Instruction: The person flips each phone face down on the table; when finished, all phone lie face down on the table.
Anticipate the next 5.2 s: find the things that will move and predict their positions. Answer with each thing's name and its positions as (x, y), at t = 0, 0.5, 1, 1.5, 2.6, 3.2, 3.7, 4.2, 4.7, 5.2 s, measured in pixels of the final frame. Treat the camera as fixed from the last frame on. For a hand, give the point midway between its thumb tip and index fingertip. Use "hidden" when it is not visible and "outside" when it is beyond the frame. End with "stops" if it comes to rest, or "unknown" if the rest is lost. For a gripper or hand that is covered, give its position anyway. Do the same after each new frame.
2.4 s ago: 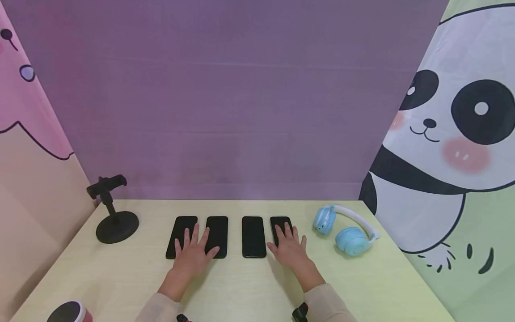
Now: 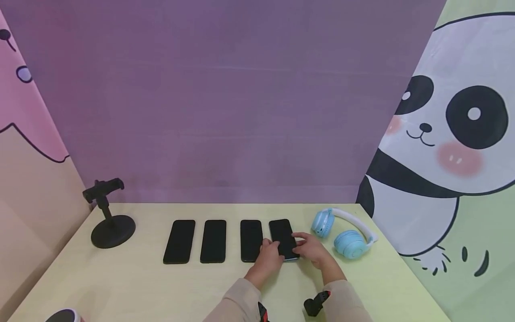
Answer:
left hand: (290, 246) (292, 244) (295, 235) (295, 232) (287, 236) (286, 240) (286, 241) (287, 241) (289, 242) (280, 237)

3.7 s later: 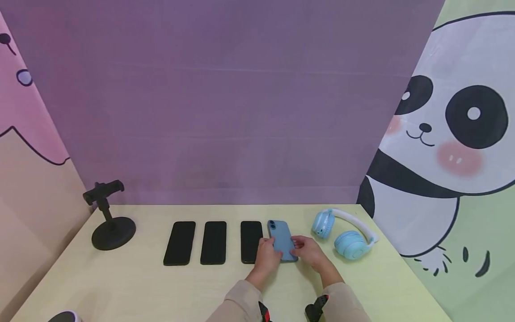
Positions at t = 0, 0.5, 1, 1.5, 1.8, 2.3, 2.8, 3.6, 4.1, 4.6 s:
left hand: (287, 241) (287, 242) (289, 242) (280, 237) (262, 237) (256, 245) (256, 245) (261, 241) (264, 231) (257, 235)
right hand: (300, 242) (300, 242) (300, 241) (297, 236) (278, 236) (269, 241) (270, 239) (269, 232) (266, 231) (262, 237)

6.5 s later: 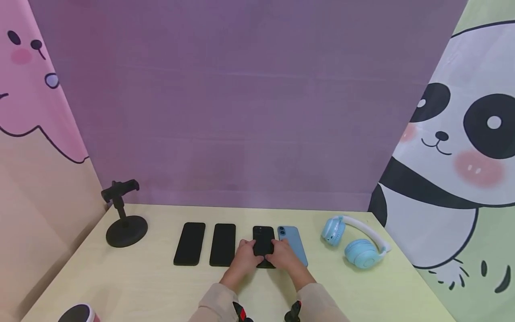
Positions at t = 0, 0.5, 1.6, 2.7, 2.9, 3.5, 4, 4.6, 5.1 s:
left hand: (269, 245) (269, 245) (254, 238) (228, 249) (228, 248) (228, 248) (236, 242) (237, 238) (232, 235)
right hand: (280, 244) (281, 245) (269, 239) (242, 247) (242, 247) (243, 243) (244, 237) (240, 236) (236, 238)

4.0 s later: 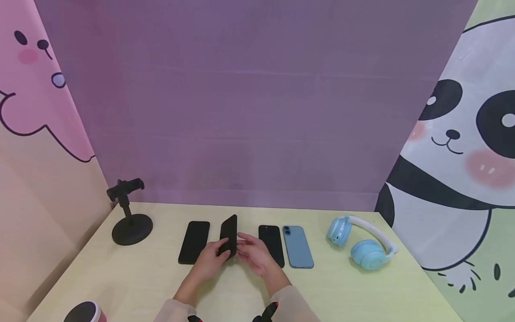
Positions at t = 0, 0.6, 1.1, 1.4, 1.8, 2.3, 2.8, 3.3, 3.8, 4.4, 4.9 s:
left hand: (240, 241) (242, 237) (236, 234) (234, 232) (226, 235) (225, 240) (227, 242) (228, 245) (228, 247) (229, 247) (237, 248)
right hand: (248, 236) (244, 235) (240, 238) (238, 240) (240, 246) (239, 248) (240, 248) (241, 248) (242, 248) (242, 247) (249, 248)

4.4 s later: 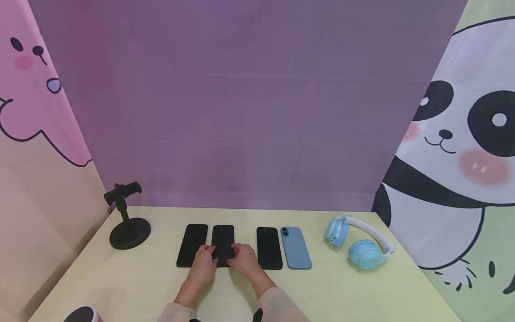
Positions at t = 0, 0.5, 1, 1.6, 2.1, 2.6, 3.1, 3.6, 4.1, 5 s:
black phone: (223, 245) (230, 246) stops
left hand: (227, 249) (235, 250) (231, 245) (195, 247) (196, 250) (195, 250) (197, 249) (204, 246) (207, 239) (202, 235)
right hand: (240, 250) (248, 250) (246, 246) (214, 248) (211, 250) (212, 247) (211, 245) (213, 240) (210, 237) (205, 243)

